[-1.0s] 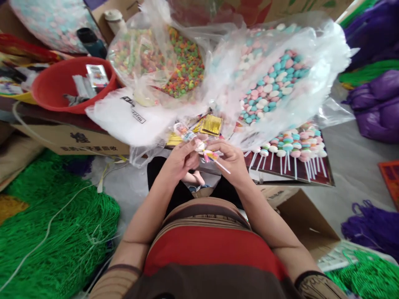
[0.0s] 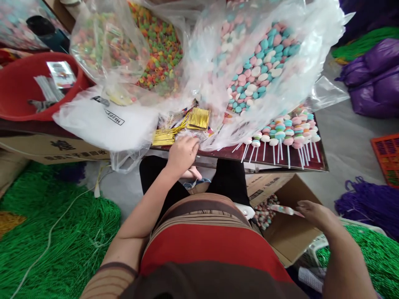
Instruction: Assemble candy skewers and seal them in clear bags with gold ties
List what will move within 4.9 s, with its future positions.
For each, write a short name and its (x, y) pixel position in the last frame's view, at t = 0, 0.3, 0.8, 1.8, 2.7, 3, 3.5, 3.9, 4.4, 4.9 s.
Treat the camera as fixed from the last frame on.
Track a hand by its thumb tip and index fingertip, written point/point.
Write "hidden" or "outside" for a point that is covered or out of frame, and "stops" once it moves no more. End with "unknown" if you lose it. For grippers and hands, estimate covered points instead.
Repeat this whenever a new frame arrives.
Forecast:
pastel marshmallow skewer: hidden hidden hidden hidden (289, 136) (319, 135) (250, 155) (247, 156) (285, 151) (304, 121)
small clear printed bag: hidden hidden (200, 147) (217, 155) (210, 144) (210, 146) (212, 151) (212, 155) (216, 162) (220, 156)
left hand: (198, 143)/(201, 143) (192, 135)/(190, 134) (200, 142)/(197, 146) (206, 152)/(200, 159) (201, 143)/(200, 149) (196, 144)/(199, 151) (197, 150)/(202, 156) (201, 153)/(204, 156) (208, 156)/(208, 159) (216, 147)/(213, 153)
right hand: (292, 196)/(300, 203) (282, 183)/(278, 181) (220, 151)/(225, 130) (232, 143)/(229, 163) (285, 142)/(283, 145) (319, 152)/(312, 151) (275, 162)/(270, 160) (270, 163)/(266, 162) (305, 163)/(301, 160) (332, 132)/(321, 129)

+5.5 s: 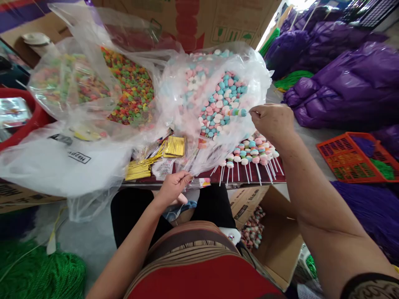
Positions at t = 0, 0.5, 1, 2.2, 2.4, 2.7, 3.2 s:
pastel marshmallow skewer: (236, 112) (232, 100) (224, 101) (227, 102) (227, 103) (218, 132) (202, 170)
small clear printed bag: (198, 183) (198, 182) (198, 183) (198, 183) (196, 182) (185, 174) (182, 181)
left hand: (191, 176)/(191, 181) (192, 176)/(192, 183) (192, 176)/(193, 183) (193, 175)/(192, 181) (189, 174)/(187, 184) (183, 168)/(183, 157) (187, 172)/(188, 160)
right hand: (254, 111)/(250, 114) (247, 98)/(244, 102) (226, 98)/(227, 104) unknown

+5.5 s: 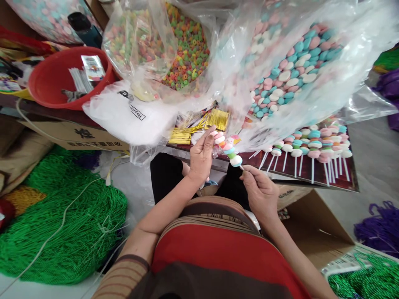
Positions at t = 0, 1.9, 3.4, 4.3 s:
pastel marshmallow skewer: (227, 147) (259, 127) (254, 159) (252, 162)
right hand: (244, 171)/(238, 167) (243, 149)/(240, 156) (286, 170)/(280, 169) (285, 167)/(281, 171)

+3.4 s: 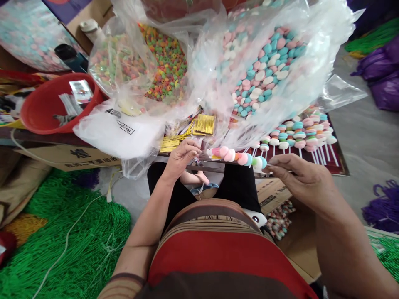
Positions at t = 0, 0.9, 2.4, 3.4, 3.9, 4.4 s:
small clear printed bag: (207, 154) (207, 159) (205, 160) (227, 168) stops
left hand: (196, 153)/(200, 154) (202, 154)/(201, 158) (199, 153)/(197, 157) (220, 153)/(223, 151) (215, 149)/(219, 147) (222, 152)/(222, 145)
right hand: (270, 165)/(266, 164) (270, 163)/(267, 167) (271, 162)/(271, 168) (256, 166)/(255, 168) stops

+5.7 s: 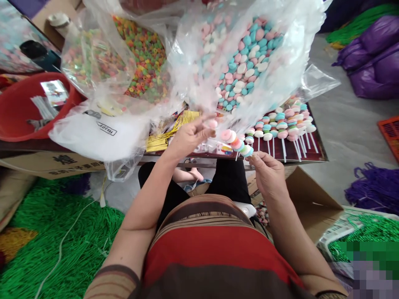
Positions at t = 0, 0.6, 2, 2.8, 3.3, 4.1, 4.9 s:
pastel marshmallow skewer: (236, 144) (227, 152) (221, 148) (215, 146) (229, 149) (221, 160) (215, 148)
small clear printed bag: (216, 148) (217, 163) (205, 149) (196, 150) (189, 152) (196, 160) (191, 141)
pink marshmallow: (211, 124) (212, 134) stops
left hand: (219, 127)/(217, 112) (215, 147)/(207, 148) (207, 143)/(210, 136) (184, 130)/(196, 131) (156, 128)/(179, 126) (181, 144)/(194, 144) (161, 149)/(200, 123)
right hand: (250, 155)/(249, 156) (244, 158)/(244, 160) (240, 162)/(236, 162) (231, 158)/(227, 159) (249, 159)/(245, 156) (241, 163)/(243, 163) (235, 160)/(233, 159)

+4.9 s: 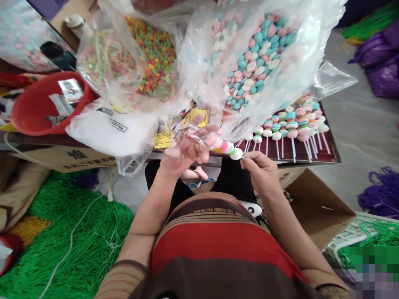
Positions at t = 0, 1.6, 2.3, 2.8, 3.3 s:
pastel marshmallow skewer: (223, 145) (201, 137) (196, 139) (201, 134) (203, 123)
small clear printed bag: (201, 137) (187, 124) (182, 129) (202, 135) (203, 124)
left hand: (173, 144)/(209, 120) (194, 137)/(202, 119) (188, 131)/(201, 121) (209, 147)/(215, 132) (213, 144)/(214, 148)
right hand: (242, 158)/(241, 158) (218, 159)/(214, 160) (216, 160)/(210, 156) (214, 155)/(213, 166) (213, 156)/(213, 161)

